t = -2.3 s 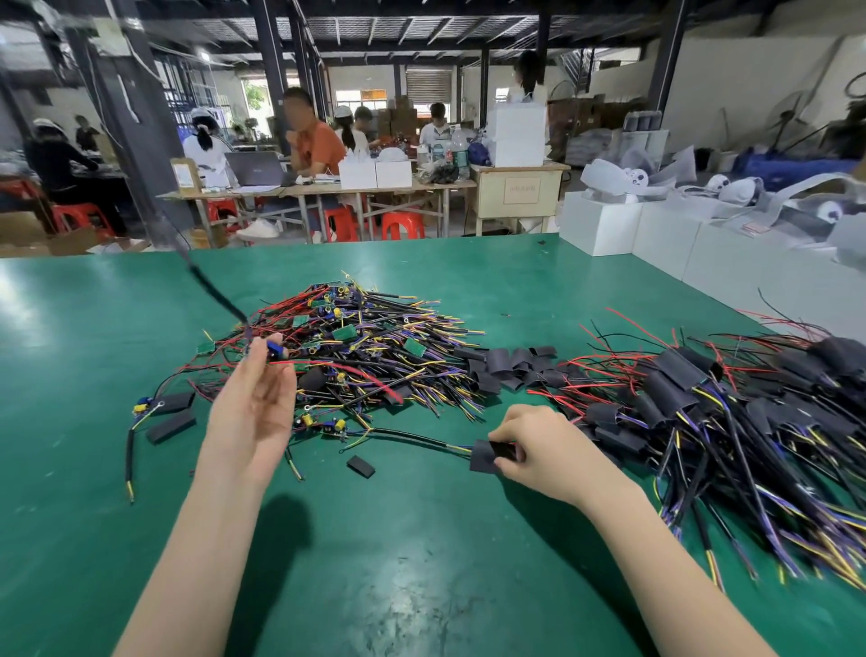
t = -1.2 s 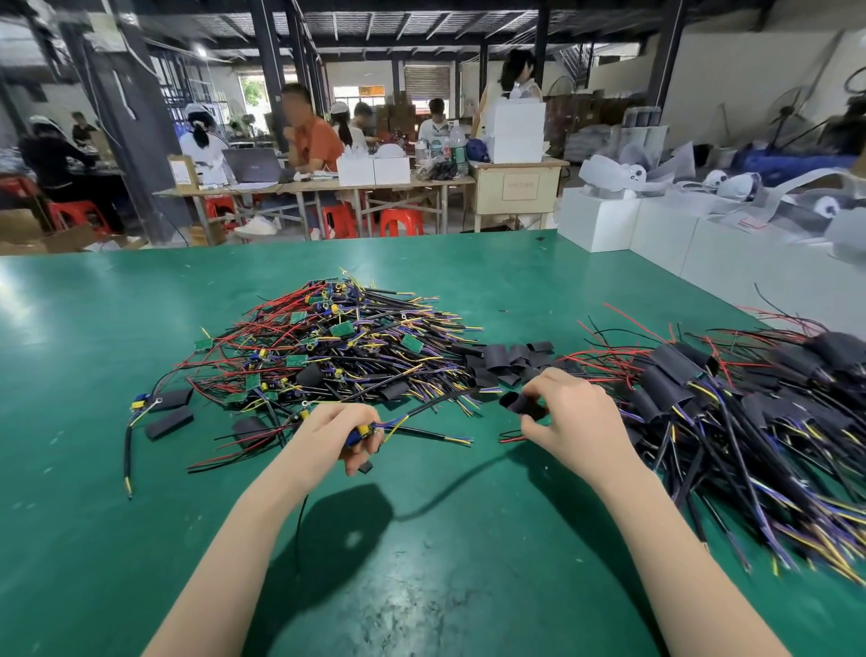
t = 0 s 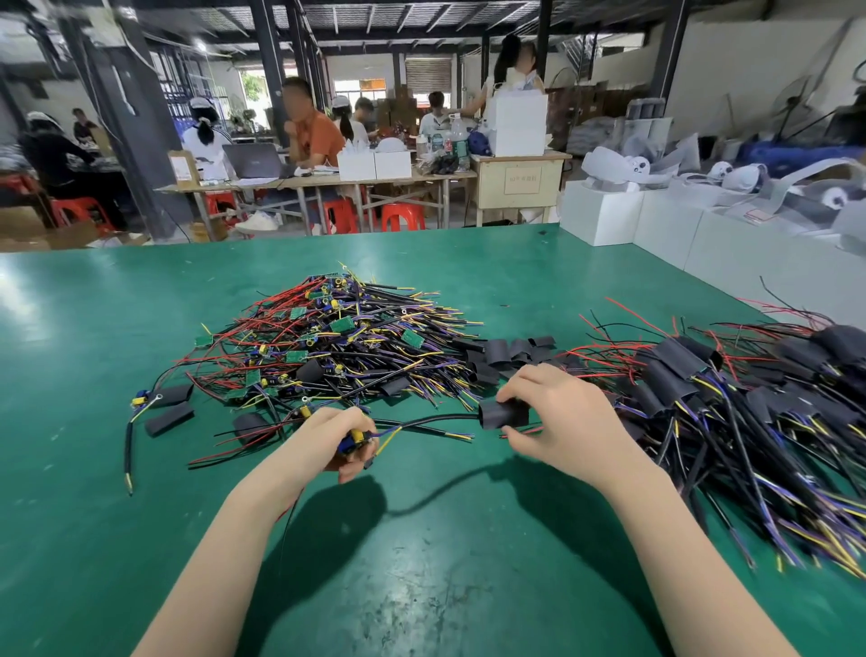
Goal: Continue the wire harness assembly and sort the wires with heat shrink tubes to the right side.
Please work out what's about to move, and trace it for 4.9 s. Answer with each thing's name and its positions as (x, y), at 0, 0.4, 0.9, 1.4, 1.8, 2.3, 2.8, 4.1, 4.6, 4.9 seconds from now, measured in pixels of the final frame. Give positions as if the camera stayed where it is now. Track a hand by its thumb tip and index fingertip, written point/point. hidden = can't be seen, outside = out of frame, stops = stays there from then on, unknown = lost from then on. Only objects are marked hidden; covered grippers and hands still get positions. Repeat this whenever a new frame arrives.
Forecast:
wire harness with small circuit board: (355, 440) (382, 461) (393, 432) (413, 429) (421, 434) (430, 436) (437, 434) hidden (679, 361) (679, 361)
black heat shrink tube: (503, 413) (458, 441) (459, 431) (449, 431) (447, 435) (441, 436) (441, 434) hidden (679, 361) (679, 361)
wire harness with small circuit board: (304, 412) (304, 412) (304, 412) (304, 412) (304, 412) (304, 412) (304, 412) (302, 414) (300, 390) (324, 380)
left hand: (371, 428)/(367, 456) (405, 449)/(394, 475) (396, 427)/(399, 435) (405, 427)/(412, 431) (411, 433)/(407, 431) (408, 442)/(403, 427) (418, 448)/(410, 423) (304, 423)/(295, 398) (309, 392)/(299, 389) (326, 379)/(331, 376)
right hand: (511, 430)/(503, 404) (462, 457)/(457, 433) (461, 444)/(458, 423) (451, 447)/(449, 421) (447, 450)/(443, 426) (441, 451)/(437, 426) (440, 447)/(432, 426) (648, 339)/(675, 309) (433, 407)/(425, 395) (415, 396)/(389, 383)

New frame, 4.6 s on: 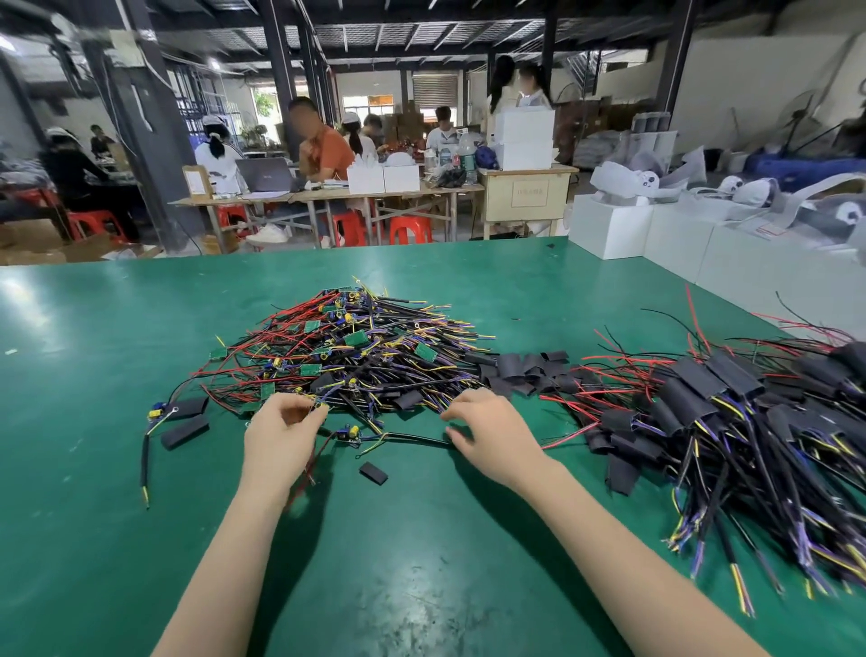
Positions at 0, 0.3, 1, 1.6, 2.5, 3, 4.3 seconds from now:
wire harness with small circuit board: (317, 405) (342, 395) (330, 410) (345, 416) (358, 424) (357, 425) (351, 428)
black heat shrink tube: (409, 400) (404, 399) (404, 414) (436, 434) (445, 465) (500, 434) (518, 418)
left hand: (325, 406)/(315, 403) (343, 394)/(347, 391) (336, 390)/(368, 396) (348, 398)/(383, 402) (362, 407)/(395, 412) (372, 411)/(405, 417) (369, 415)/(398, 419)
right hand: (448, 422)/(440, 410) (430, 411)/(403, 397) (425, 412)/(410, 408) (443, 442)/(442, 425) (445, 474)/(450, 453) (530, 412)/(527, 417) (514, 423)/(511, 414)

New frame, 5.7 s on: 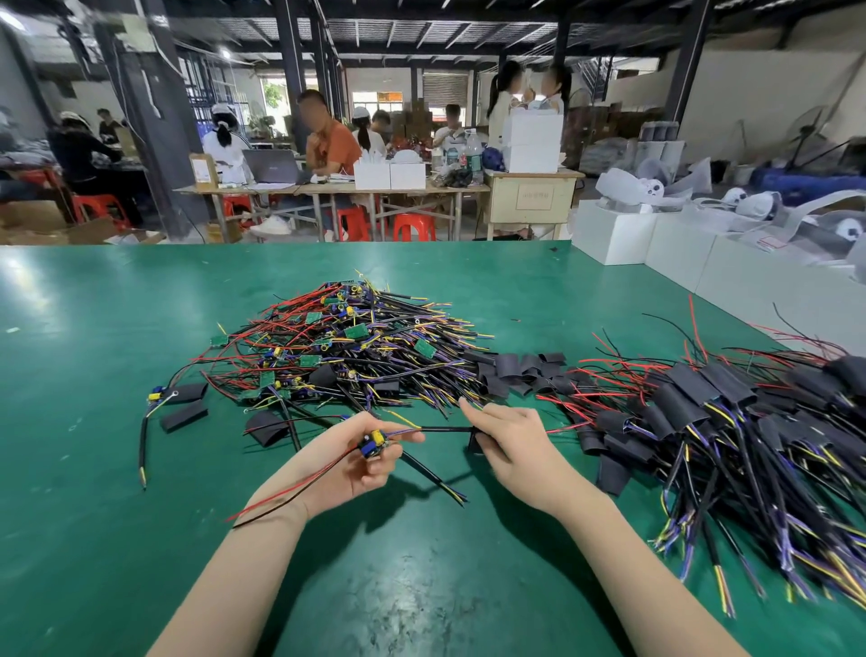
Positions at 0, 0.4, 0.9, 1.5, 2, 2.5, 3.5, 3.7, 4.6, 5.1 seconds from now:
wire harness with small circuit board: (372, 443) (409, 440) (429, 444) (429, 447) (430, 439) (434, 445) (446, 446) (444, 436) (562, 335) hidden
black heat shrink tube: (478, 440) (507, 416) (487, 442) (456, 449) (456, 443) (460, 449) (449, 446) (445, 436) (562, 335) hidden
left hand: (399, 430)/(426, 444) (397, 447)/(403, 445) (420, 452)/(421, 441) (423, 457)/(421, 448) (424, 444)/(424, 438) (424, 452)/(428, 440) (428, 454)/(428, 440) (424, 444)/(424, 425) (388, 417)/(398, 395) (319, 425)/(303, 395)
right hand: (483, 428)/(455, 395) (501, 421)/(482, 398) (475, 445)/(454, 409) (454, 462)/(447, 420) (458, 458)/(447, 425) (458, 469)/(452, 439) (453, 455)/(441, 440) (444, 449)/(447, 421) (565, 346)/(581, 350) (525, 378)/(517, 367)

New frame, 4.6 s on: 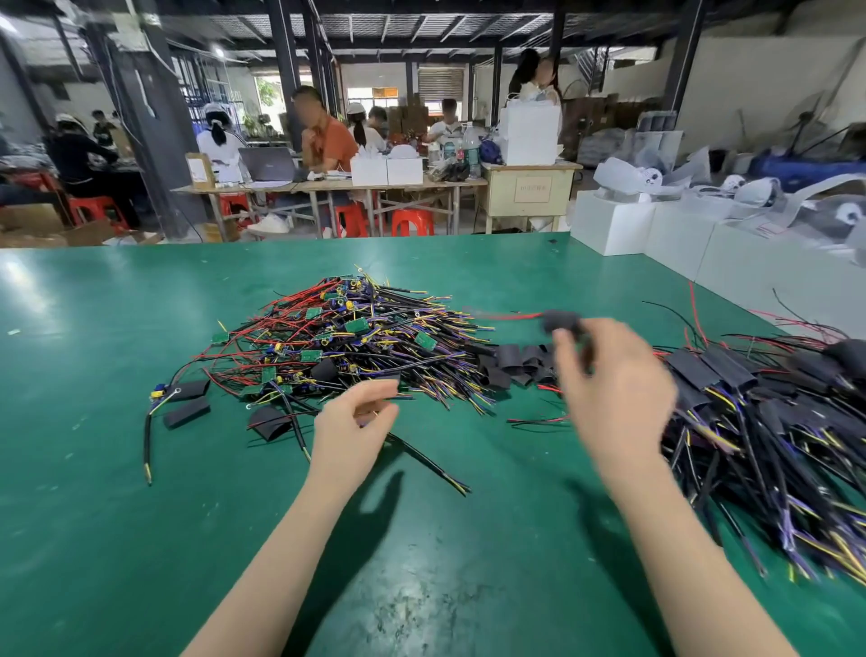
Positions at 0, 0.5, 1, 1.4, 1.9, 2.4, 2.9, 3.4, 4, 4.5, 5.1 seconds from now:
wire harness with small circuit board: hidden hidden hidden hidden (348, 393) (359, 394) (362, 402) (381, 430) (417, 465) (423, 468) (428, 449)
black heat shrink tube: hidden hidden (489, 390) (485, 392) (490, 392) (507, 402) (516, 394) (500, 434) (466, 458) (465, 457) (454, 453)
left hand: (390, 409)/(400, 387) (321, 418)/(304, 390) (313, 420)/(308, 424) (351, 395)/(343, 365) (353, 416)/(364, 405) (380, 377)/(383, 372) (383, 401)/(389, 395) (403, 422)/(410, 420) (397, 461)/(409, 442) (408, 467)/(410, 463) (424, 458)/(431, 446)
right hand: (565, 333)/(582, 337) (526, 368)/(517, 357) (487, 390)/(505, 402) (488, 401)/(492, 388) (486, 394)/(498, 387) (501, 416)/(503, 400) (512, 408)/(511, 390) (497, 438)/(482, 422) (456, 471)/(453, 447) (459, 468)/(460, 454) (448, 463)/(440, 444)

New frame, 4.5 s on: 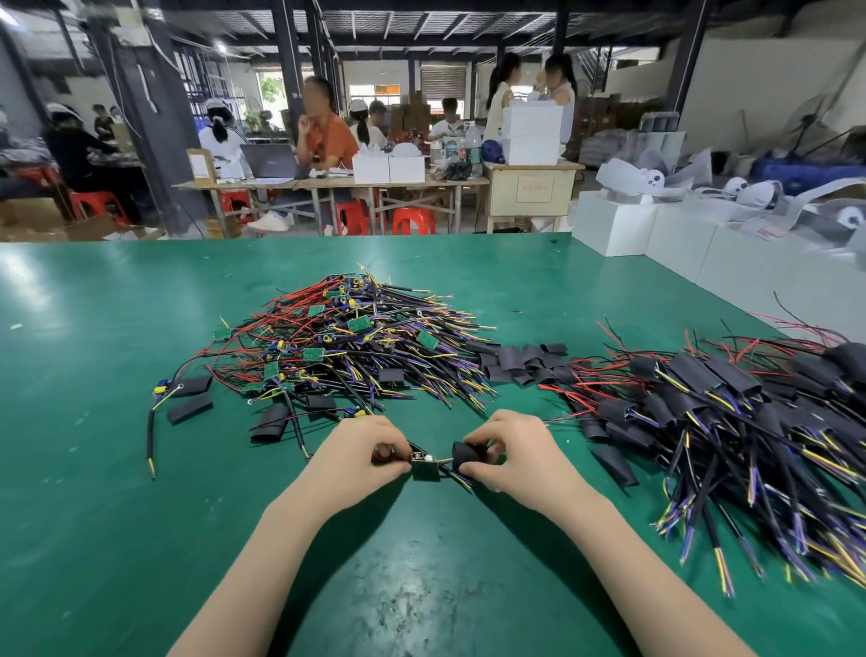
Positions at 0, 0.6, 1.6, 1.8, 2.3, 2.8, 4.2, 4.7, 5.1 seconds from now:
wire harness with small circuit board: (425, 466) (431, 447) (439, 439) (444, 445) (452, 441) (690, 316) hidden hidden hidden
black heat shrink tube: (467, 455) (456, 451) (456, 442) (456, 448) (454, 441) (690, 316) hidden hidden hidden
wire harness with small circuit board: hidden hidden hidden hidden hidden hidden (360, 405) (322, 406) (337, 420)
left hand: (410, 464)/(411, 460) (426, 455)/(433, 444) (430, 450)/(433, 434) (431, 452)/(436, 440) (428, 442)/(432, 431) (331, 404)/(337, 391) (388, 399)/(384, 352) (374, 381)/(372, 401) (373, 401)/(376, 429)
right hand: (460, 466)/(462, 452) (450, 461)/(442, 442) (444, 456)/(434, 425) (445, 459)/(435, 433) (435, 452)/(433, 416) (676, 325)/(695, 318) (432, 380)/(434, 387) (499, 363)/(504, 361) (493, 385)/(496, 363)

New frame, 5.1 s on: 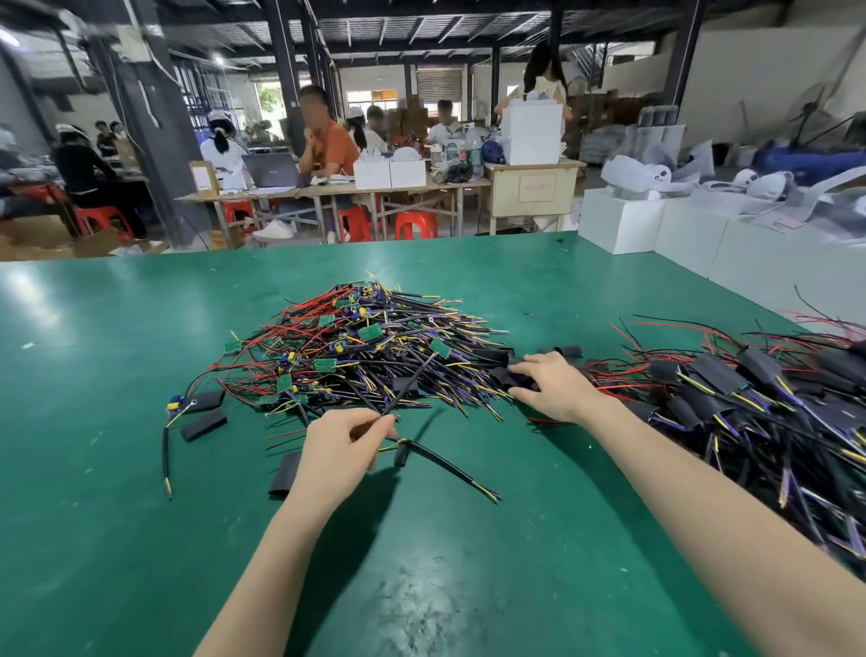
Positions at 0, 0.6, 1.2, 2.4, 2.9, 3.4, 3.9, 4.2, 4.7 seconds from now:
wire harness with small circuit board: (355, 433) (358, 432) (355, 434) (353, 442) (352, 443) (374, 448) (391, 465) (425, 463) (448, 465)
black heat shrink tube: hidden hidden hidden (525, 372) (503, 389) (524, 388) (488, 440) (486, 453) (484, 469)
left hand: (390, 413)/(394, 441) (392, 413)/(400, 434) (392, 414)/(400, 434) (390, 426)/(401, 445) (391, 427)/(403, 446) (412, 429)/(431, 447) (439, 457)/(452, 475) (435, 476)/(438, 439) (447, 482)/(450, 455)
right hand: (510, 391)/(511, 368) (526, 390)/(526, 385) (526, 395)/(536, 386) (511, 419)/(519, 402) (505, 417)/(513, 393) (518, 407)/(516, 378) (488, 459)/(474, 425) (466, 483)/(468, 447) (459, 494)/(456, 452)

